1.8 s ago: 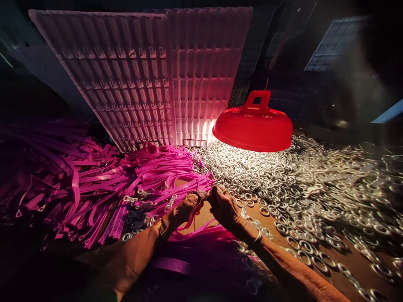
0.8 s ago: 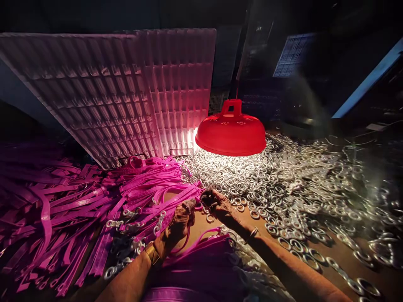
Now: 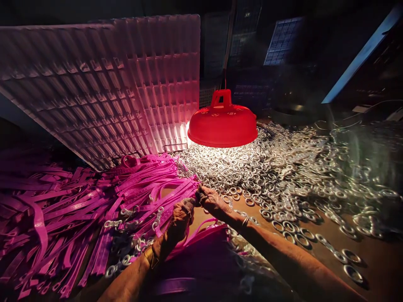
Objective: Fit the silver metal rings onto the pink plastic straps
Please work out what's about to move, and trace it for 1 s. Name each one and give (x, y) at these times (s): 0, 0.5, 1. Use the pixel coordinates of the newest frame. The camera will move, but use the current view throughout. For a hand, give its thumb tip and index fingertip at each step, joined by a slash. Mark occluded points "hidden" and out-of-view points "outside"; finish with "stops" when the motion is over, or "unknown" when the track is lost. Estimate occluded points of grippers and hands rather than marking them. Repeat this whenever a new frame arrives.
pink plastic strap: (186, 236) (181, 231) (217, 279)
silver metal ring link: (198, 198) (196, 198) (228, 284)
left hand: (196, 202)/(190, 212) (198, 196)/(193, 205) (223, 277)/outside
right hand: (199, 198)/(198, 198) (196, 199)/(195, 196) outside/(225, 293)

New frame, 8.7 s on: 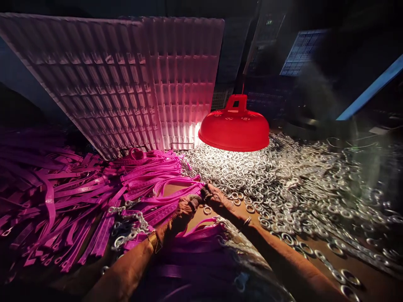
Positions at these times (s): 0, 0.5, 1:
pink plastic strap: (194, 200) (203, 221) (218, 263)
silver metal ring link: (205, 203) (209, 222) (225, 269)
left hand: (203, 197)/(199, 206) (209, 214)/(201, 223) (223, 270)/(216, 292)

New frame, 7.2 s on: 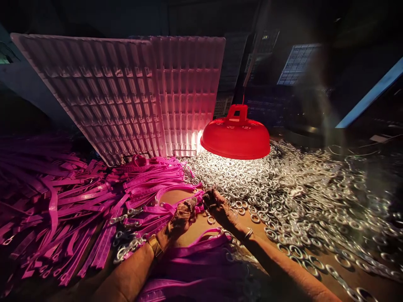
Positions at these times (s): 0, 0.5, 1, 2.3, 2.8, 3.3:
pink plastic strap: (192, 218) (196, 210) (193, 213) outside (188, 289) (177, 283)
silver metal ring link: (207, 200) (206, 203) (204, 202) (215, 286) (233, 275) (242, 272)
right hand: (205, 196)/(208, 201) (205, 199)/(204, 203) (203, 199)/(206, 203) outside (234, 289)/(233, 287) (245, 269)/(232, 264)

